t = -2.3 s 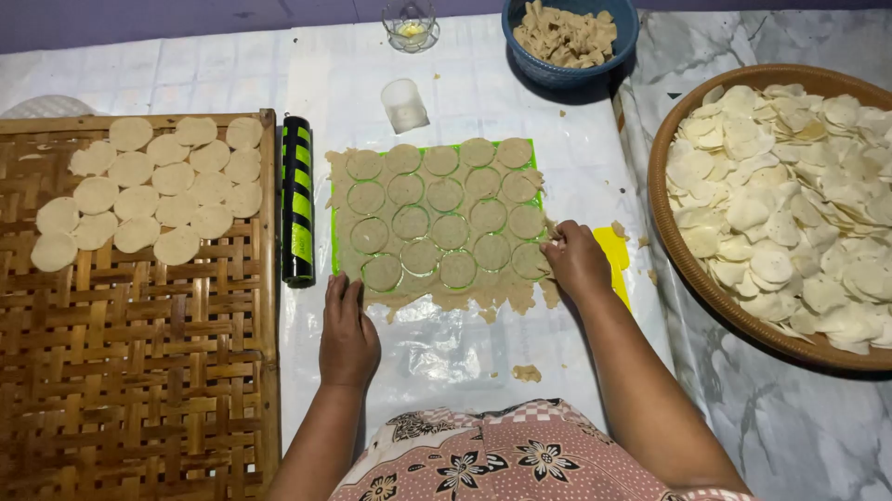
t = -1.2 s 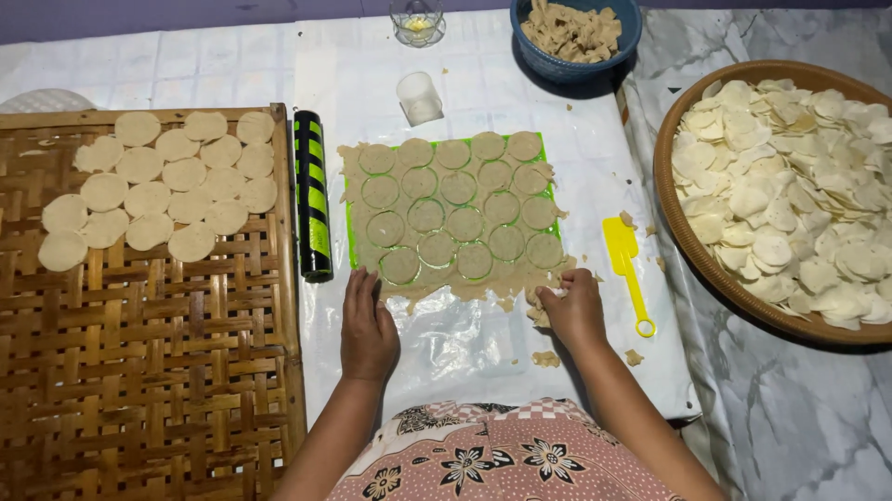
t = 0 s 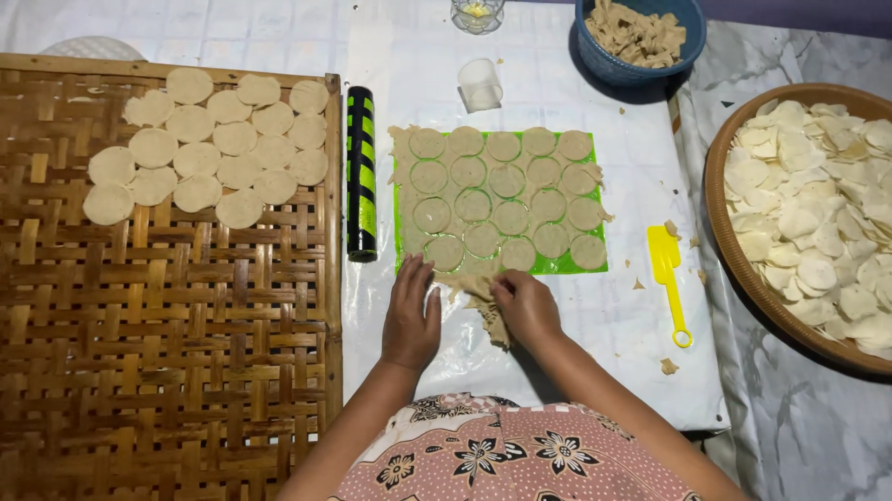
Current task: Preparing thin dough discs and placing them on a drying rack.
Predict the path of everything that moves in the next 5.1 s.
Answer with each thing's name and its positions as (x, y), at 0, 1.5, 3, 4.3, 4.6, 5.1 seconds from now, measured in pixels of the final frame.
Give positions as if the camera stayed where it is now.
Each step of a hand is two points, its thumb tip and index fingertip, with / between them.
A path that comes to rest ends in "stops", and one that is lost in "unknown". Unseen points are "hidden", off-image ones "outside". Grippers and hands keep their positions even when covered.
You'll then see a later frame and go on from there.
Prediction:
bunch of dough scraps: (486, 301) (382, 222) (474, 87) (656, 201) stops
left hand: (437, 291)/(433, 264) (386, 288)/(365, 259) (385, 288)/(360, 258) (399, 296)/(375, 266) stops
right hand: (494, 290)/(497, 284) (402, 249)/(399, 229) (494, 92)/(486, 96) (599, 190)/(596, 190) (594, 171)/(581, 170) (557, 166)/(562, 163)

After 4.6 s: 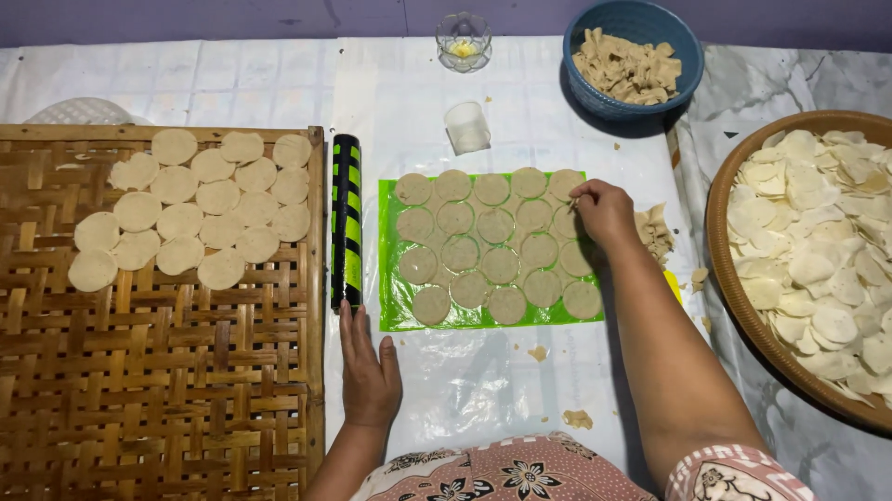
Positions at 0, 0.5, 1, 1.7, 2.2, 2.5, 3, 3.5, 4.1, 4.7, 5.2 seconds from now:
right hand: (587, 200)/(574, 198) (548, 195)/(554, 193) (519, 209)/(531, 209) (528, 285)/(542, 289) (570, 252)/(568, 250) (556, 234)/(555, 231) (584, 293)/(585, 292) (565, 287)/(568, 283) (586, 223)/(586, 215) (467, 195)/(475, 198) (439, 200)/(443, 196)

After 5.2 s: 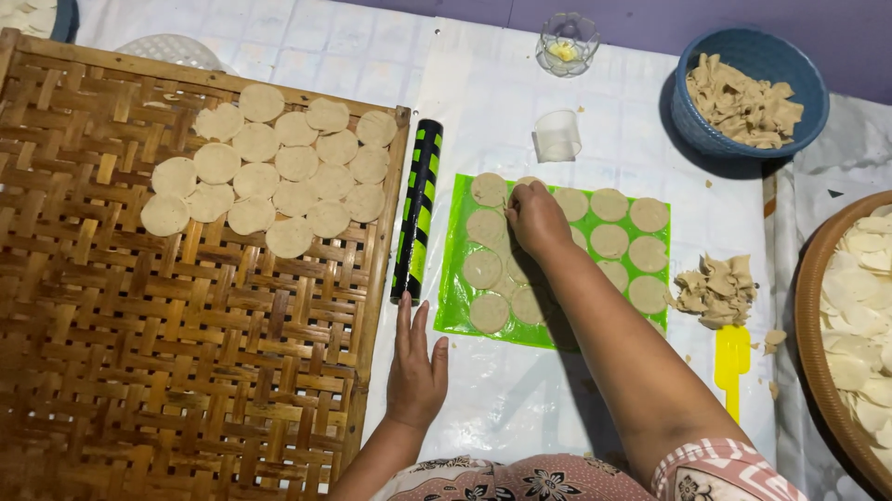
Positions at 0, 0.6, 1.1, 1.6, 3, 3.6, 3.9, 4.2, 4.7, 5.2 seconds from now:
yellow plastic spatula: (732, 372) (732, 372) (732, 372) (732, 372) (732, 372) (732, 372) (732, 372) (732, 372) (742, 402) (652, 416)
right hand: (511, 212)/(517, 208) (502, 283)/(513, 253) (521, 302)/(520, 307) (641, 276)/(641, 275) (571, 337)/(568, 329) (550, 320)/(556, 317) (697, 300)/(698, 297) (746, 315)/(754, 283) (718, 427)/(742, 410) (649, 436)/(648, 403)

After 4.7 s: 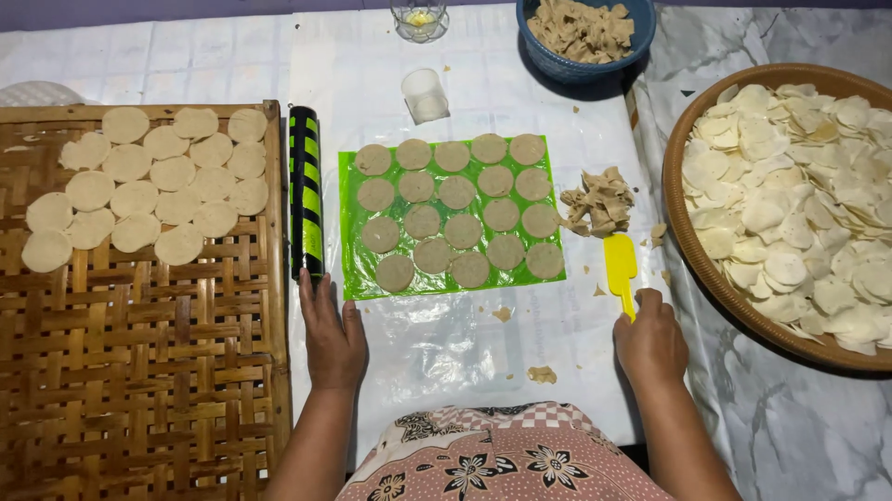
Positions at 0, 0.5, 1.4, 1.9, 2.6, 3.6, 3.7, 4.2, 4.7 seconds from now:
yellow plastic spatula: (623, 283) (537, 310) (449, 327) (387, 329) (449, 309) (508, 246) (497, 247) (376, 312) (404, 313)
thin dough disc: (506, 252) (506, 252) (414, 299) (222, 308) (146, 249) (115, 264) stops
thin dough disc: (500, 214) (500, 214) (500, 214) (500, 214) (500, 214) (495, 212) (485, 212) (349, 284) (77, 263)
left hand: (349, 303)/(331, 278) (349, 303)/(328, 277) (365, 297)/(410, 306) (215, 306)/(222, 300) (129, 251)/(130, 248) (310, 260)/(297, 238) (349, 267)/(344, 249) (336, 283)/(341, 275) (56, 269)/(63, 261)
right hand: (625, 318)/(643, 298) (558, 338)/(551, 309) (488, 347)/(468, 322) (439, 345)/(414, 322) (502, 337)/(479, 309) (531, 277)/(525, 253) (527, 281)/(517, 254) (432, 333)/(407, 309) (456, 331)/(432, 308)

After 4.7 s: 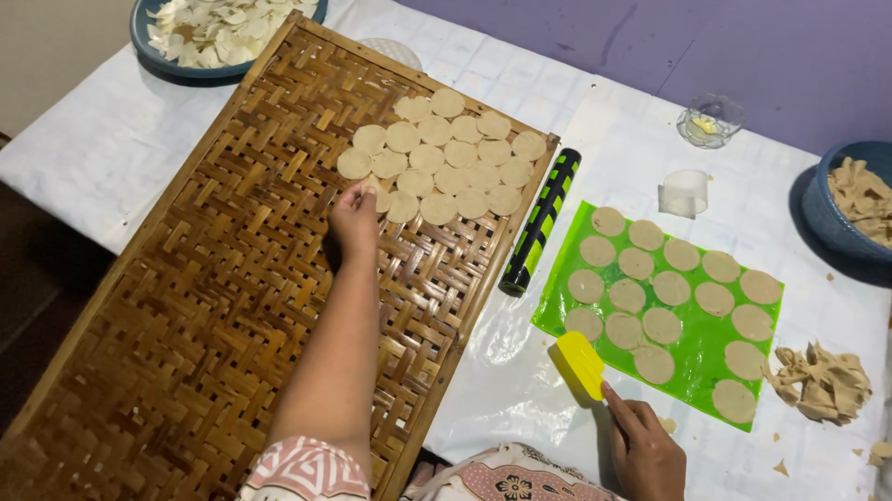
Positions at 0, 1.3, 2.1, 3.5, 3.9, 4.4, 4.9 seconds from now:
yellow plastic spatula: (590, 379) (712, 341) (549, 335) (696, 345) (673, 320) (555, 335) (556, 341)
thin dough disc: (714, 298) (715, 299) (526, 307) (372, 200) stops
thin dough disc: (672, 288) (672, 288) (672, 288) (672, 288) (656, 285) (521, 304) (384, 232)
left hand: (367, 193)/(369, 190) (477, 240)/(465, 216) (519, 294)/(522, 292) (424, 241)/(414, 217) (504, 279)/(502, 260) (512, 290)/(517, 291) (374, 228)/(377, 228)
right hand: (613, 423)/(604, 387) (716, 372)/(712, 353) (575, 378)/(563, 343) (711, 377)/(695, 362) (685, 362)/(678, 336) (584, 377)/(570, 344) (580, 384)/(570, 352)

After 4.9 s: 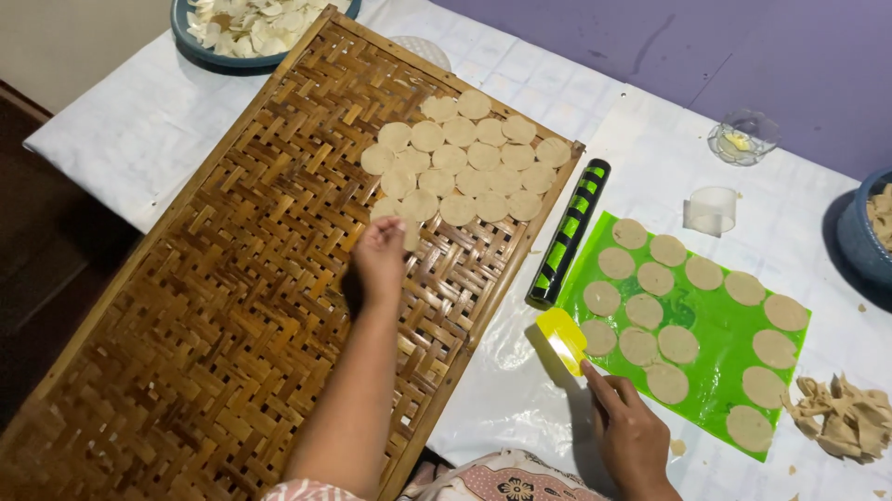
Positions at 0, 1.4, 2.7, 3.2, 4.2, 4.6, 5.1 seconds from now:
yellow plastic spatula: (571, 354) (713, 407) (681, 357) (632, 359) (636, 369) (664, 380) (730, 445)
thin dough disc: (406, 234) (376, 219) (383, 216) stops
thin dough disc: (677, 344) (677, 344) (663, 317) (607, 322) (359, 215) (349, 215) (359, 210)
left hand: (396, 230)/(399, 230) (430, 223)/(418, 207) (556, 327)/(564, 318) (587, 320)/(590, 318) (341, 213)/(346, 214) (327, 213)/(331, 214) (382, 221)/(375, 205)
right hand: (594, 399)/(586, 366) (720, 447)/(721, 425) (694, 402)/(690, 377) (653, 409)/(644, 379) (656, 420)/(650, 389) (679, 429)/(675, 402) (753, 500)/(747, 469)

